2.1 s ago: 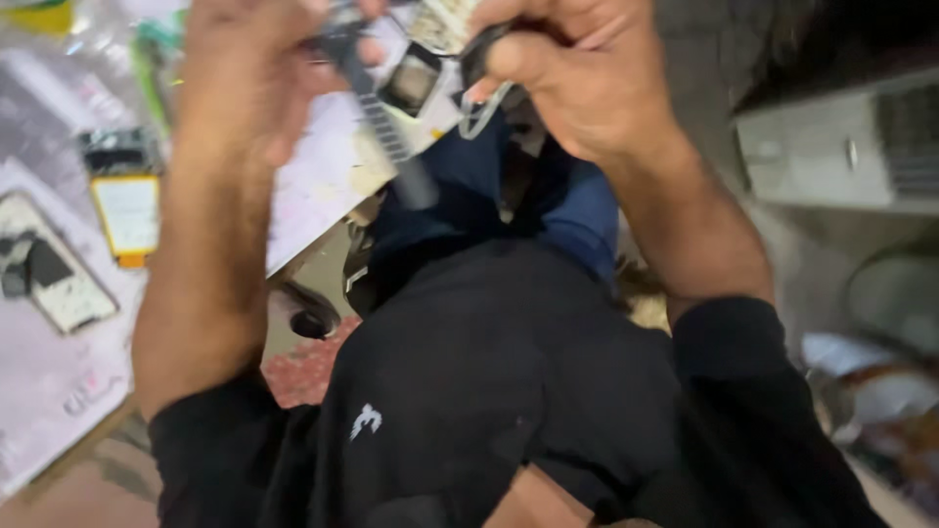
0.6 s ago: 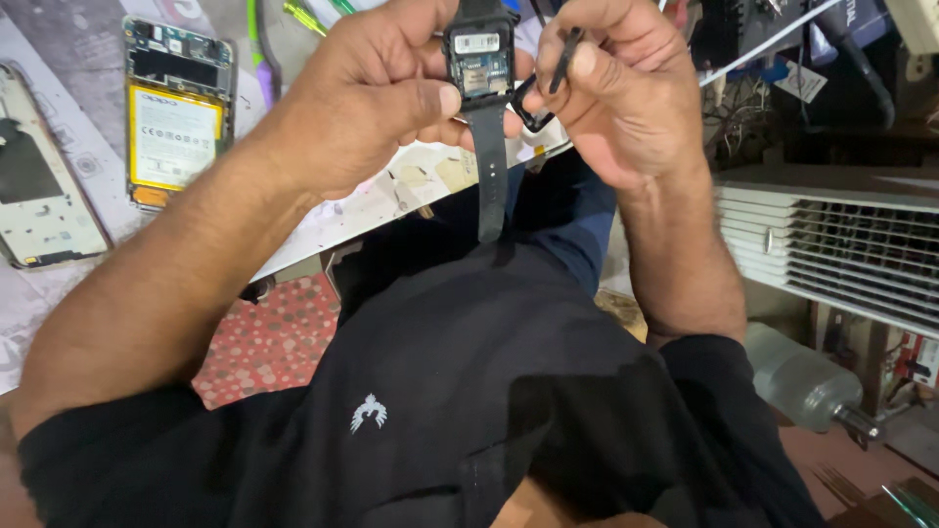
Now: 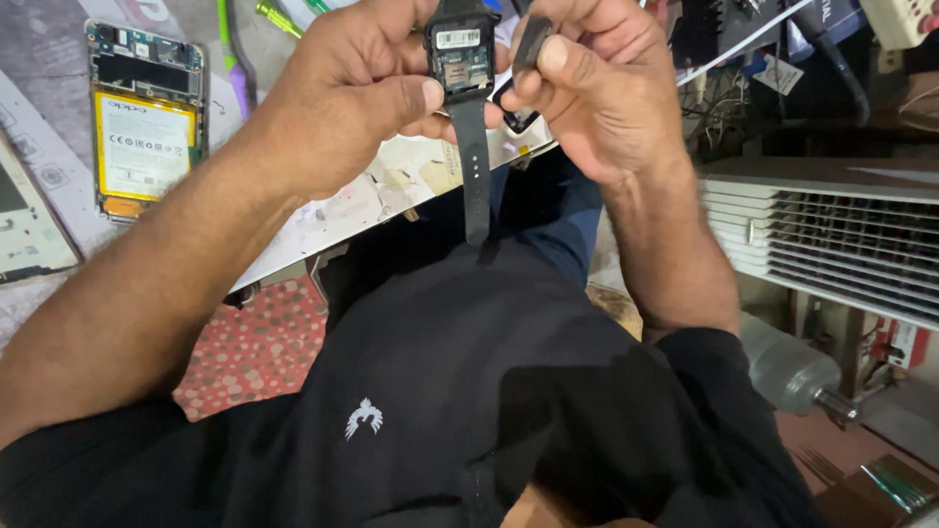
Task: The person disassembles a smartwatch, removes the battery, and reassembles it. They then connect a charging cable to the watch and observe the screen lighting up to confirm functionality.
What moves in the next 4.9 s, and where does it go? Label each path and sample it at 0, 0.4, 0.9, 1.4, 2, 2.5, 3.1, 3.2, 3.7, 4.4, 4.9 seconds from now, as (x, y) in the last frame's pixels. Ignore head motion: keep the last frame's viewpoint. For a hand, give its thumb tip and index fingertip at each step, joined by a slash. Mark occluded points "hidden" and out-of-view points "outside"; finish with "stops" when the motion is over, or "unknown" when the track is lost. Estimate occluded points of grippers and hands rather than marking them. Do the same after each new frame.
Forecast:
black smartwatch: (462, 56) (460, 55) (465, 45) (466, 34) (466, 33) (463, 32) (475, 32) (459, 34) (469, 21) stops
small black watch battery: (530, 45) (566, 33) (543, 39) (567, 71) (593, 31) (602, 4) (663, 78) (641, 67) (486, 35) (479, 47) (474, 43)
left hand: (442, 83)/(487, 22) (439, 80)/(483, 51) (449, 72)/(489, 5) (452, 64)/outside (456, 67)/outside (443, 64)/outside (442, 66)/outside (443, 61)/outside (450, 63)/(497, 6) (449, 66)/outside (449, 58)/(492, 10)
right hand: (566, 45)/(543, 30) (584, 48)/(572, 26) (572, 24)/(552, 15) (574, 80)/(589, 91) (572, 51)/outside (629, 15)/outside (665, 36)/(666, 52) (650, 31)/(647, 5) (512, 44)/(527, 19) (503, 57)/(518, 29) (496, 40)/(515, 16)

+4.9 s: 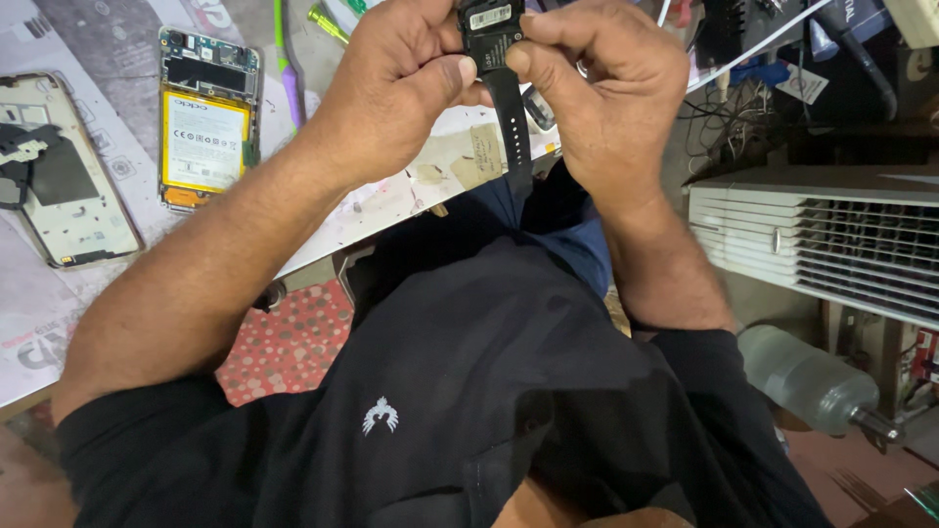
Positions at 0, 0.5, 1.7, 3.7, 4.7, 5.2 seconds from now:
black smartwatch: (491, 32) (481, 25) (492, 28) (419, 16) outside outside
white charging cable: hidden hidden hidden (684, 121) (684, 121) (750, 192)
left hand: (469, 66)/(510, 22) (486, 52)/(500, 41) (484, 40)/(484, 45) outside/(409, 21) outside outside
right hand: (514, 48)/(532, 26) (504, 48)/(524, 22) (511, 45)/(513, 53) unknown

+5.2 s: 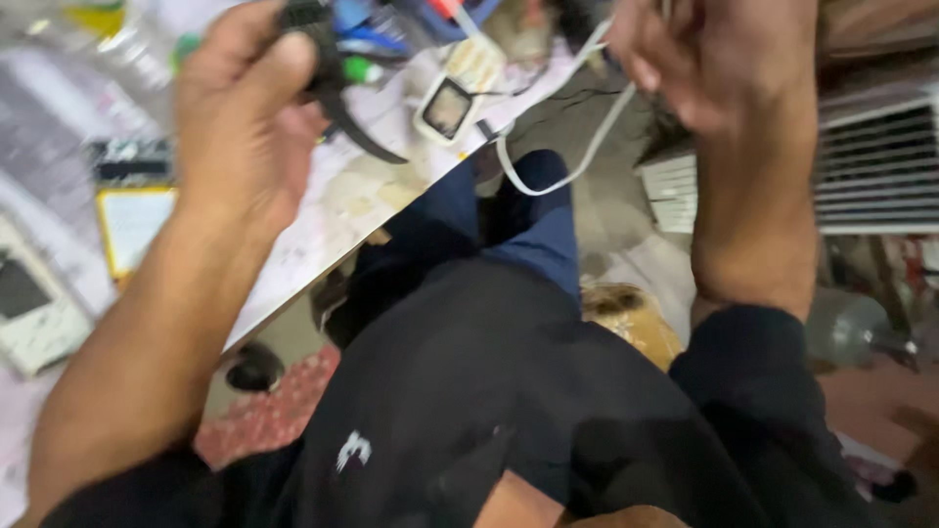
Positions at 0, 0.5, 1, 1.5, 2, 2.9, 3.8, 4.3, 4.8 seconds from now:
black smartwatch: (311, 41) (357, 94) (365, 103) (372, 109) stops
white charging cable: (587, 154) (443, 113) (445, 119) (420, 125) (421, 132) (419, 129) (419, 134) (414, 127) (415, 124)
left hand: (300, 52)/(291, 26) (333, 85)/(356, 73) (337, 90)/(358, 91) (342, 100)/(369, 93) (342, 102)/(356, 108) (370, 121)/(354, 129) (369, 121)/(363, 114) (366, 117)/(358, 95) (369, 113)/(366, 124)
right hand: outside (454, 130)/(432, 111) (442, 136)/(448, 108) (408, 144)/(420, 122) (420, 141)/(423, 119) (424, 130)/(426, 129) (423, 134)/(420, 128) (419, 130)/(415, 128) (420, 127)/(417, 124)

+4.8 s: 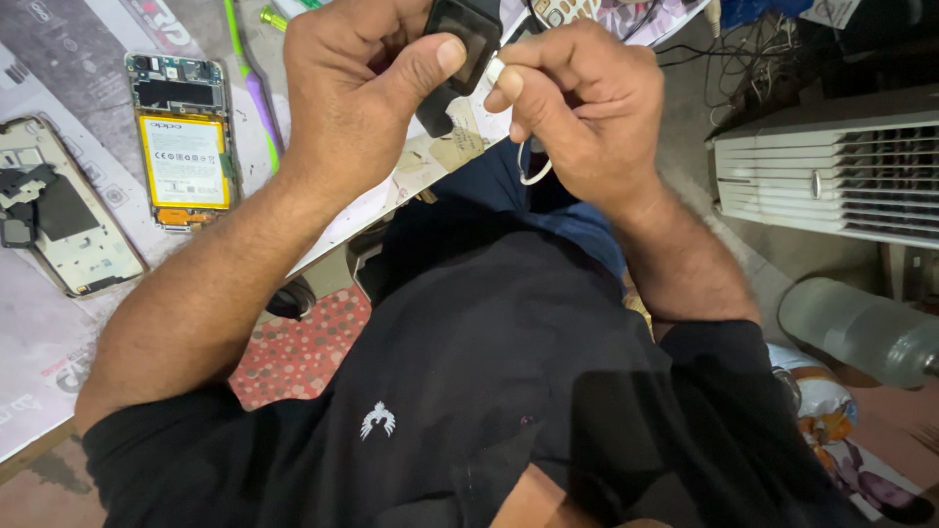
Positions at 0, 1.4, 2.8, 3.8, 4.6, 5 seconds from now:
white charging cable: (496, 69) (506, 53) (496, 50) (493, 49) (508, 49) (515, 42)
left hand: (461, 47)/(452, 60) (452, 46)/(435, 54) (442, 42)/(418, 71) (442, 39)/(388, 74) (442, 38)/(395, 80) (456, 69)/(397, 88)
right hand: (515, 73)/(510, 70) (520, 59)/(536, 35) (513, 51)/(527, 37) (509, 52)/(524, 37) (505, 66)/(514, 32) (515, 60)/(524, 26)

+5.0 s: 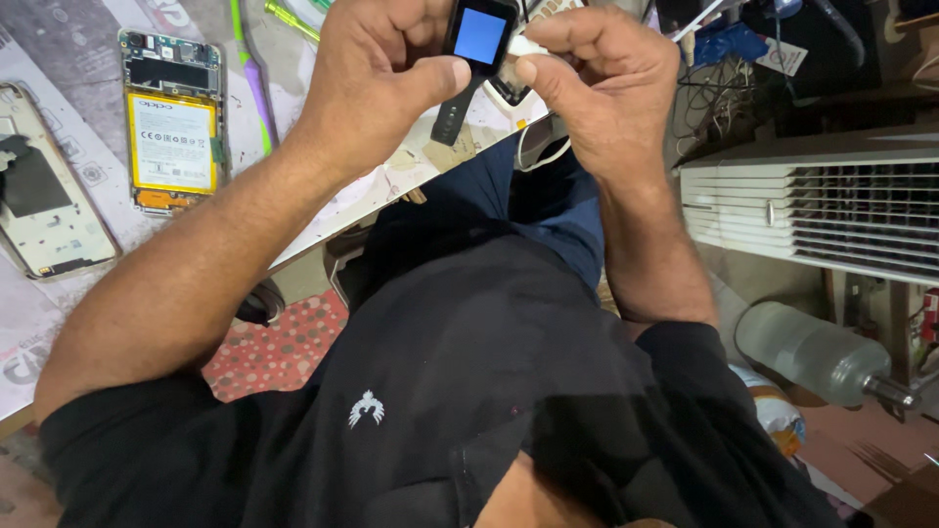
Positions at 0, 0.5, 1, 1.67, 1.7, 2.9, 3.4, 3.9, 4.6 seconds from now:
black smartwatch: (480, 35) (478, 35) (462, 49) (468, 43) (471, 41) (476, 33) (476, 26) (479, 21) outside
white charging cable: (525, 45) (524, 44) (508, 55) (514, 47) (516, 45) (521, 36) (522, 32) (525, 27) (544, 2)
left hand: (468, 67)/(408, 81) (464, 72)/(434, 78) (471, 64)/(452, 73) (471, 67)/(459, 74) (469, 70)/(462, 74) (468, 82)/(484, 55) (469, 74)/(466, 62) (470, 66)/(424, 68) (452, 68)/(460, 41)
right hand: (524, 63)/(536, 31) (525, 63)/(537, 30) (507, 77)/(519, 43) (513, 69)/(526, 37) (515, 68)/(527, 35) (524, 54)/(536, 22) (522, 53)/(538, 16) (525, 48)/(541, 13) (540, 23)/outside

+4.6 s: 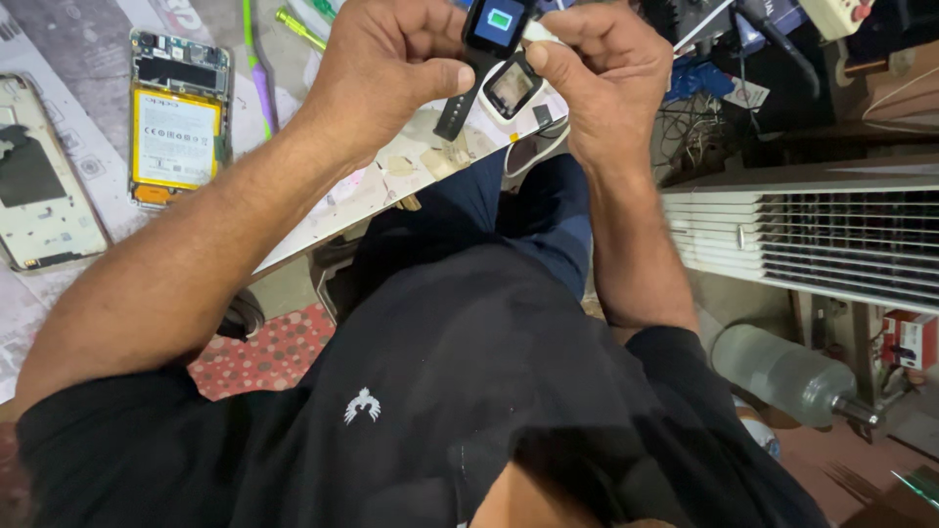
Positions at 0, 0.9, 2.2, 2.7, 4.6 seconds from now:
black smartwatch: (499, 21) outside outside outside outside
white charging cable: (538, 32) outside outside outside outside
left hand: (455, 88)/(464, 63) (455, 84)/(468, 38) (458, 91)/(474, 48) (461, 94)/(474, 50) (98, 256)/(30, 289)
right hand: (535, 50)/(551, 26) outside outside outside (376, 235)/(375, 214)

